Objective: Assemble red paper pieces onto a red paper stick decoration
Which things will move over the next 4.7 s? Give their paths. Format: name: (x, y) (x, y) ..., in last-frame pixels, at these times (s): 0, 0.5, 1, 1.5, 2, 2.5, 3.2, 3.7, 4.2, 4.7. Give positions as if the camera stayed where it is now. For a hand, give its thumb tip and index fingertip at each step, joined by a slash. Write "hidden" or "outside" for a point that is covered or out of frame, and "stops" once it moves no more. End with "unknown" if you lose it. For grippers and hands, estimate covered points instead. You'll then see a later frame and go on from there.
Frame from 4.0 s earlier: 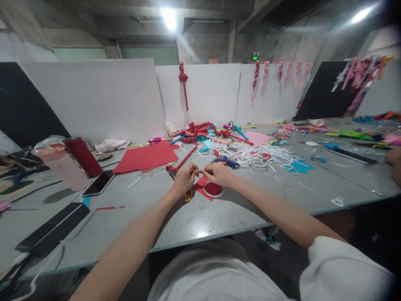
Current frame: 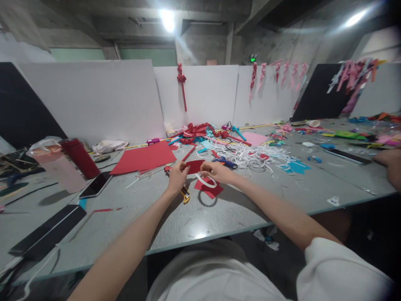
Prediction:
small red paper rectangle: (195, 167) (198, 173) (198, 175) (198, 176) (197, 174) (195, 173) (199, 175) stops
left hand: (189, 167)/(189, 167) (196, 168)/(197, 169) (198, 170)/(198, 174) (197, 170)/(197, 174) (196, 168)/(197, 168) (189, 166)/(191, 166) (194, 167)/(197, 166) (196, 168)/(199, 167) stops
right hand: (201, 174)/(202, 175) (203, 168)/(206, 171) (205, 170)/(203, 169) (199, 172)/(199, 172) (201, 168)/(201, 170) (200, 168)/(200, 169) (201, 167)/(198, 151) stops

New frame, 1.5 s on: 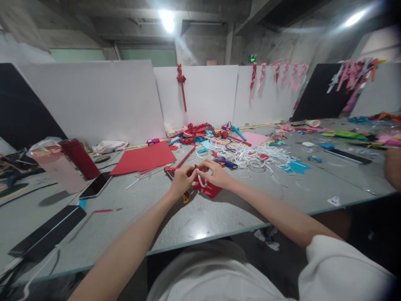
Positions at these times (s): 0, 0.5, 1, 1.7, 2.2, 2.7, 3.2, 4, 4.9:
thin white tape roll: (202, 179) (205, 177) (211, 181) (209, 179) (209, 179) (208, 180) (208, 181) (207, 181) hidden
left hand: (197, 170)/(197, 174) (196, 168)/(197, 168) (189, 167)/(191, 166) (194, 168)/(197, 166) (196, 168)/(199, 167) (198, 169)/(200, 168) (199, 169)/(200, 169) (199, 168)/(200, 170) (188, 163)/(188, 166)
right hand: (199, 172)/(199, 172) (201, 168)/(201, 170) (200, 168)/(200, 169) (201, 167)/(198, 151) (201, 167)/(198, 154) (202, 168)/(198, 154) (202, 168)/(198, 153) (202, 169)/(197, 155) (197, 177)/(203, 179)

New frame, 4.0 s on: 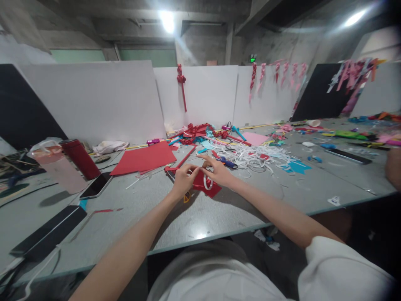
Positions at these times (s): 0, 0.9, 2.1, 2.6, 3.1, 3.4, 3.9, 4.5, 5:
small red paper rectangle: (199, 177) (194, 172) (193, 171) (194, 171) (194, 171) (194, 171) (195, 173) (194, 171) (197, 175)
left hand: (199, 168)/(200, 170) (188, 164)/(188, 166) (186, 160)/(185, 164) (187, 160)/(186, 164) (188, 159)/(186, 164) (188, 160)/(187, 165) (193, 165)/(194, 168) (187, 163)/(191, 156) (197, 170)/(199, 171)
right hand: (202, 169)/(197, 155) (197, 178)/(203, 179) (202, 166)/(202, 165) (202, 165)/(202, 165) (202, 164)/(202, 166) (203, 164)/(203, 167) (202, 166)/(202, 169) (203, 167)/(201, 169) (200, 171)/(198, 170)

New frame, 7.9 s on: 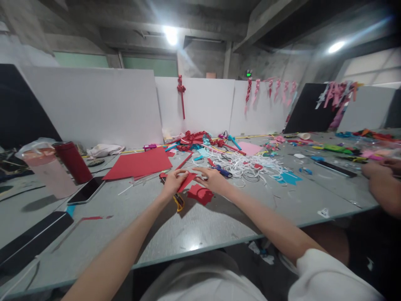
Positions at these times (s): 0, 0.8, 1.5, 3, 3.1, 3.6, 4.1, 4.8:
small red paper rectangle: (187, 181) (189, 172) (196, 177) (198, 181) (198, 181) (196, 183) (196, 185) (196, 186)
thin white tape roll: hidden (203, 193) (214, 199) stops
left hand: (190, 172)/(189, 173) (185, 171)/(182, 171) (190, 169)/(190, 173) (194, 174)/(195, 176) (194, 175)/(195, 176) (193, 175)/(196, 177) (193, 179)/(198, 178) (193, 179)/(197, 180)
right hand: (195, 180)/(191, 172) (198, 182)/(191, 174) (200, 167)/(200, 171) (201, 171)/(200, 174) (201, 171)/(200, 174) (197, 175)/(193, 176) (196, 177)/(193, 178) (196, 177)/(192, 178)

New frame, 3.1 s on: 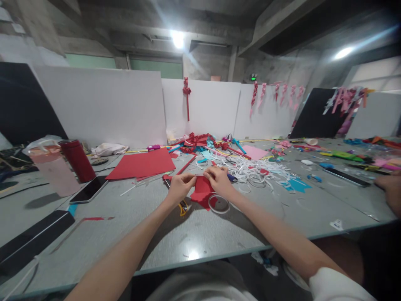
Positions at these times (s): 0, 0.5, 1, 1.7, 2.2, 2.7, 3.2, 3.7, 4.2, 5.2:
right hand: (205, 174)/(204, 177) (201, 179)/(198, 179) (200, 180)/(197, 181) (200, 181)/(196, 182) (199, 181)/(196, 182) (200, 181)/(196, 182) (201, 183)/(198, 184) (201, 183)/(200, 184) stops

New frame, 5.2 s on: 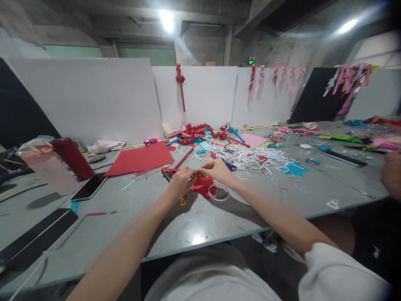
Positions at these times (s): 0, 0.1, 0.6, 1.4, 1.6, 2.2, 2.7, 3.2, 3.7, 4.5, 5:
small red paper rectangle: (202, 180) (202, 180) (203, 180) (203, 181) (202, 181) (203, 181) (203, 181) (204, 182) (204, 181) (204, 180) (196, 170)
left hand: (195, 176)/(198, 177) (195, 176)/(198, 177) (196, 178)/(198, 180) (197, 177)/(198, 178) (197, 177)/(198, 179) (197, 178)/(197, 181) (198, 178)/(197, 181) (198, 178)/(197, 181) (197, 178)/(197, 181) (198, 176)/(201, 175) (186, 165)/(188, 165)
right hand: (198, 171)/(199, 173) (198, 171)/(199, 173) (200, 173)/(200, 176) (199, 172)/(200, 174) (198, 172)/(200, 175) (199, 173)/(199, 175) (199, 173)/(199, 175) (199, 173)/(199, 175) (199, 174)/(200, 176) (200, 171)/(201, 173) (210, 164)/(211, 166)

